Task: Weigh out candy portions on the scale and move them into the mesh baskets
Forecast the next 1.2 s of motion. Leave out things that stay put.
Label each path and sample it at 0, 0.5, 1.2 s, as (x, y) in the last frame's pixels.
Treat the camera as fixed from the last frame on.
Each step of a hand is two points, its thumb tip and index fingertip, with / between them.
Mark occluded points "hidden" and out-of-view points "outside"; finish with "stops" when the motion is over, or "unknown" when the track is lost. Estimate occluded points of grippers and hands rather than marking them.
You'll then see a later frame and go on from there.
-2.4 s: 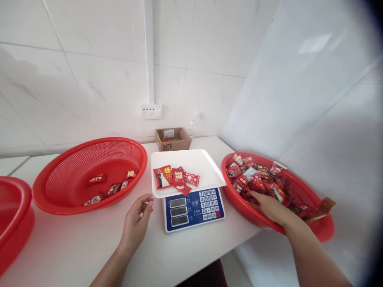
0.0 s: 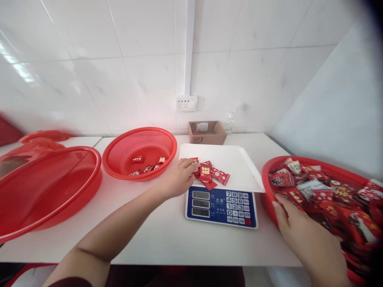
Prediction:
red candy packet with white label: (193, 163) (186, 167) (199, 236)
left hand: (192, 175)/(201, 167) (184, 165)/(190, 164) (196, 237)/(203, 234)
right hand: (274, 204)/(274, 198) (273, 204)/(273, 197) (200, 243)/(193, 239)

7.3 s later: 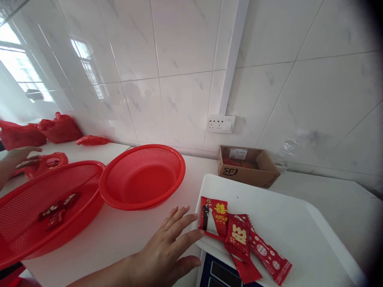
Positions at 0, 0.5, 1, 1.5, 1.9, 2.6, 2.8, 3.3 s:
red polka-dot candy packet: (268, 257) (268, 257) (268, 257) (244, 230) (262, 230) (112, 225) stops
bunch of red wedding candy packets: (227, 229) (227, 229) (227, 229) (227, 229) (227, 229) (215, 205) (218, 205) (200, 184)
left hand: (196, 262)/(202, 234) (162, 222)/(164, 198) (112, 234)/(122, 217) (96, 251)/(109, 227) (118, 270)/(130, 249) (109, 256)/(121, 242) (110, 253)/(122, 241) (111, 254)/(124, 242)

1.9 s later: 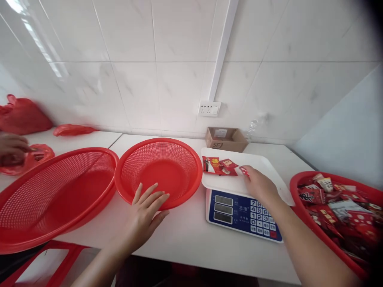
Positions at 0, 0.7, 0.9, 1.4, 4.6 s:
red polka-dot candy packet: (244, 171) (150, 186) (150, 186) (150, 186) hidden
bunch of red wedding candy packets: (219, 167) (214, 165) (216, 165) (208, 149) hidden
left hand: (164, 209)/(169, 196) (154, 204)/(159, 195) stops
right hand: (247, 174)/(241, 168) (211, 170)/(214, 158) (216, 168)/(215, 162) (208, 144)/(206, 147) (327, 212)/(314, 208)

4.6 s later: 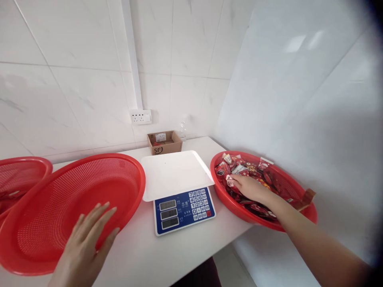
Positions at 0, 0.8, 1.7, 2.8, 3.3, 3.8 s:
polka-dot and red candy packet bunch: hidden (248, 172) (233, 163) (70, 231) stops
red candy packet with white label: hidden hidden hidden hidden (250, 176) (211, 165)
right hand: (230, 182)/(226, 181) (247, 172)/(246, 172) (226, 160)/(225, 153) (248, 206)/(231, 190) (252, 174)/(251, 177) (212, 165)/(214, 166)

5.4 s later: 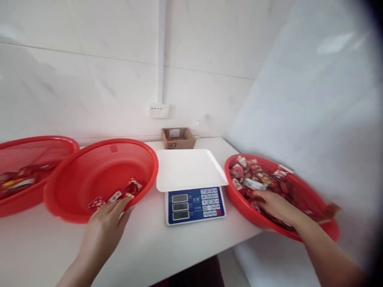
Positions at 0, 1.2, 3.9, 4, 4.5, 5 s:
red mesh basket: (102, 179) (99, 186) (104, 151) stops
bunch of three red candy packets: hidden hidden hidden hidden (267, 182) (211, 161)
left hand: (130, 207)/(131, 198) (120, 225)/(126, 209) (144, 198)/(141, 182) (152, 209)/(154, 194) (155, 217)/(161, 215) (154, 216)/(162, 214)
right hand: (257, 196)/(258, 201) (185, 183)/(182, 165) (249, 205)/(240, 194) (248, 200)/(239, 192) (262, 181)/(260, 179) (212, 152)/(210, 150)

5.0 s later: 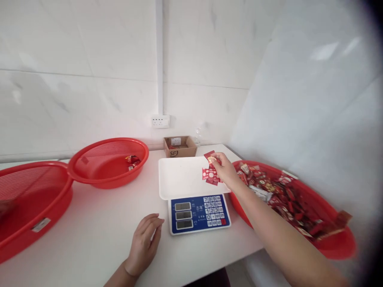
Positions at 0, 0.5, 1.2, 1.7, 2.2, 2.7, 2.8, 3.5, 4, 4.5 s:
bunch of three red candy packets: (211, 168) (180, 182) (191, 181) (194, 180) (193, 181) (185, 180) stops
small red and gold candy: hidden hidden hidden hidden hidden hidden hidden hidden (247, 193) (207, 178)
dark red candy packet: hidden hidden hidden hidden hidden hidden hidden (255, 183) (241, 179) (175, 173)
left hand: (157, 225)/(164, 222) (154, 225)/(161, 220) (191, 194)/(184, 192) (212, 185)/(199, 174) (203, 190)/(200, 171) (254, 215)/(266, 205) (249, 214)/(265, 207) (255, 188)/(263, 188) (249, 180)/(252, 177) (177, 176)/(178, 167)
right hand: (211, 159)/(210, 157) (195, 174)/(192, 170) (256, 220)/(250, 206) (259, 231)/(251, 213) (266, 231)/(253, 215) (260, 226)/(252, 211) (260, 227)/(251, 210) (260, 224)/(251, 212) (245, 199)/(246, 185) (206, 180)/(206, 175)

